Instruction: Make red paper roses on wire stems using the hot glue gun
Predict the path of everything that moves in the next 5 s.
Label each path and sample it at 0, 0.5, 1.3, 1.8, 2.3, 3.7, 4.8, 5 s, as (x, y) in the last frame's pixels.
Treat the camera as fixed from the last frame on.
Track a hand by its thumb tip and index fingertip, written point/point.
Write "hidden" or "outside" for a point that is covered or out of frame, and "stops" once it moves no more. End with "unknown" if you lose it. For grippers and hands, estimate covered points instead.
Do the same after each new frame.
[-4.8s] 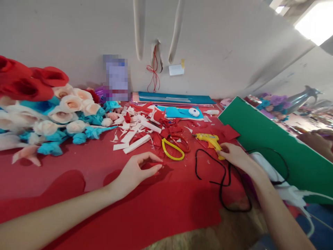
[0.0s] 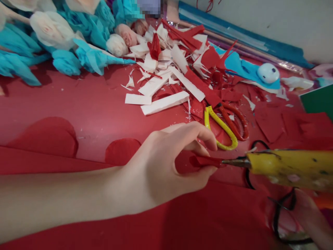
red paper rosebud on wire stem: (204, 162) (205, 163) (210, 167) (209, 179) (210, 181) (207, 177) (209, 183) (212, 179)
left hand: (205, 165)/(213, 152) (206, 167)/(213, 154) (210, 169)/(214, 157) (212, 187)/(224, 174) (210, 186)/(220, 173) (212, 184)/(223, 169) (215, 192)/(231, 175) (217, 188)/(229, 175)

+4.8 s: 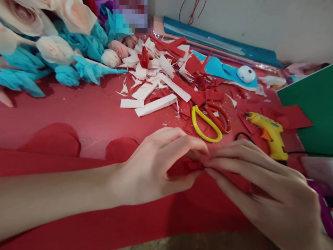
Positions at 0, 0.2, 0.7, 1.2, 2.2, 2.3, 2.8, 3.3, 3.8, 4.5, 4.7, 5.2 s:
red paper rosebud on wire stem: (193, 165) (194, 162) (194, 150) (209, 137) hidden hidden hidden hidden hidden hidden hidden hidden
left hand: (197, 172)/(207, 156) (199, 169)/(206, 157) (198, 159)/(201, 144) (228, 159)/(225, 159) unknown
right hand: (215, 166)/(209, 170) (217, 161)/(210, 163) (208, 165)/(203, 165) (220, 169)/(216, 174) (279, 106)/(274, 133) (273, 99)/(256, 113) (227, 163)/(212, 152) (228, 172)/(212, 172) (224, 177)/(214, 192) unknown

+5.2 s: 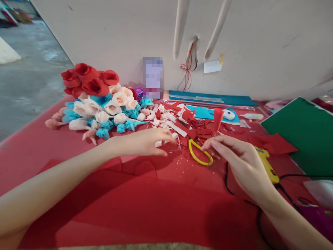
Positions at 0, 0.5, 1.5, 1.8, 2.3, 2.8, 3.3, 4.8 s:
red paper rosebud on wire stem: (217, 119) (209, 126) (193, 144) (194, 142) (193, 142) (196, 137) (222, 135) (220, 143)
red paper petal: (145, 168) (145, 168) (179, 155) (181, 154) (184, 151) (185, 148) (198, 149) (209, 139)
left hand: (167, 153)/(177, 146) (149, 166)/(152, 168) (162, 152)/(170, 154) unknown
right hand: (213, 142)/(208, 150) (206, 146)/(202, 157) (190, 165)/(185, 174) (192, 163)/(188, 171) (192, 162)/(187, 168) (198, 159)/(192, 166) (214, 162)/(205, 171) (213, 164)/(205, 169)

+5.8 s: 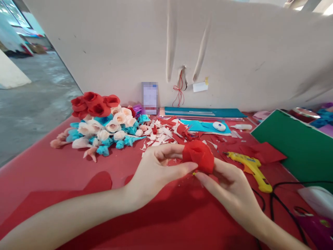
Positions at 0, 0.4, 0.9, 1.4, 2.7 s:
red paper rosebud on wire stem: (198, 156) (198, 154) (188, 178) (198, 190) (190, 181)
red paper petal: (201, 160) (201, 158) (185, 184) (196, 200) (187, 181)
left hand: (196, 164)/(196, 154) (196, 163)/(199, 150) (188, 182)/(206, 161) (191, 196)/(201, 200) (187, 185)/(192, 188)
right hand: (197, 172)/(197, 177) (198, 167)/(200, 178) (195, 187)/(195, 201) (201, 198)/(203, 205) (201, 187)/(198, 189)

